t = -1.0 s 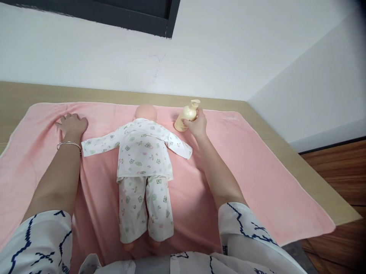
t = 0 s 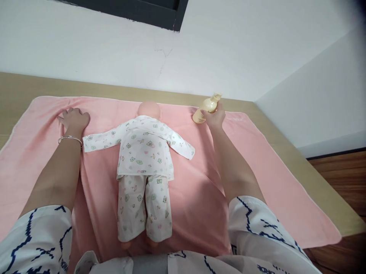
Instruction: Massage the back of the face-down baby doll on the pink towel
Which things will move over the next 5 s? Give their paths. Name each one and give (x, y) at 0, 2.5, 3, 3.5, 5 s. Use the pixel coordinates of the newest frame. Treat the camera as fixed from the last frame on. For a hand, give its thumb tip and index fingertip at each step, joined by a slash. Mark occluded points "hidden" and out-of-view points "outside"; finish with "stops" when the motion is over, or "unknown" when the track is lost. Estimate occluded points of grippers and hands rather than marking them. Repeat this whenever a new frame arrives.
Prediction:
yellow pump lotion bottle: (206, 108) (198, 119) stops
right hand: (202, 110)/(212, 103) (239, 178)/(242, 168) (163, 158)/(165, 144) (158, 164)/(162, 133) (169, 177)/(165, 164)

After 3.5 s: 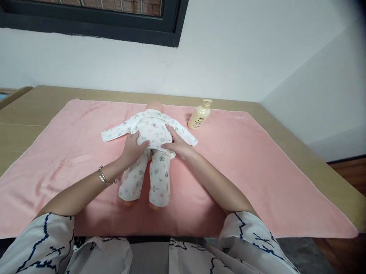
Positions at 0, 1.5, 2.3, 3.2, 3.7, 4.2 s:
left hand: (148, 140)/(143, 132) (139, 155)/(143, 148) (141, 154)/(142, 148) (139, 154)/(143, 153) (139, 154)/(147, 149) (136, 154)/(142, 151)
right hand: (161, 146)/(165, 124) (171, 160)/(168, 150) (175, 157)/(171, 150) (177, 161)/(171, 156) (177, 158)/(169, 151) (177, 159)/(173, 158)

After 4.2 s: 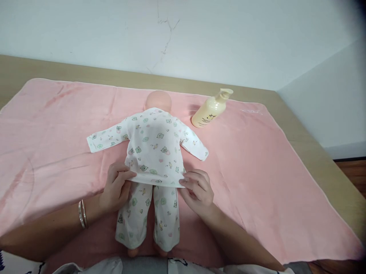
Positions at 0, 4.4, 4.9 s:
left hand: (127, 175)/(135, 174) (133, 81)/(161, 88) (140, 104)/(143, 101)
right hand: (183, 181)/(180, 183) (146, 141)/(128, 113) (137, 135)/(133, 115)

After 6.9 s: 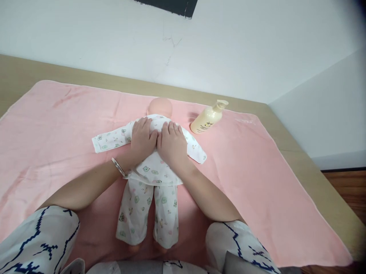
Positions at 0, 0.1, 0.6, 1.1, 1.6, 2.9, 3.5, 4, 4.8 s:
left hand: (153, 130)/(153, 120) (155, 130)/(155, 119) (154, 133)/(157, 125) (153, 129)/(152, 119) (151, 125)/(151, 117) (158, 140)/(157, 126) (158, 139)/(158, 127) (158, 147)/(160, 132) (149, 126)/(149, 117)
right hand: (161, 132)/(167, 122) (161, 131)/(165, 119) (159, 136)/(159, 123) (158, 138)/(156, 123) (156, 139)/(159, 126) (163, 142)/(159, 129) (165, 140)/(164, 129) (163, 145)/(161, 132) (160, 135)/(163, 125)

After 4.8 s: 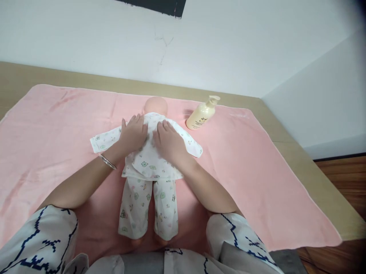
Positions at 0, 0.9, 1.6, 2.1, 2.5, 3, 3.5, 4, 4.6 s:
left hand: (144, 124)/(145, 116) (150, 134)/(148, 125) (148, 128)/(146, 121) (148, 127)/(150, 117) (151, 127)/(149, 117) (150, 127)/(149, 121) (150, 127)/(149, 123) (150, 127)/(149, 124) (150, 128)/(151, 119)
right hand: (155, 132)/(159, 123) (160, 128)/(163, 119) (159, 130)/(163, 120) (158, 126)/(161, 115) (157, 127)/(161, 118) (157, 126)/(162, 127) (158, 126)/(162, 128) (159, 126)/(162, 131) (159, 127)/(160, 121)

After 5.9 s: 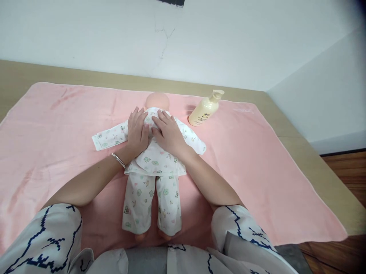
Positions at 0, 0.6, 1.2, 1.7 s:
left hand: (146, 126)/(149, 113) (146, 125)/(149, 113) (167, 136)/(164, 121) (194, 72)/(207, 82)
right hand: (154, 128)/(151, 117) (153, 130)/(150, 118) (198, 101)/(196, 89) (209, 99)/(212, 83)

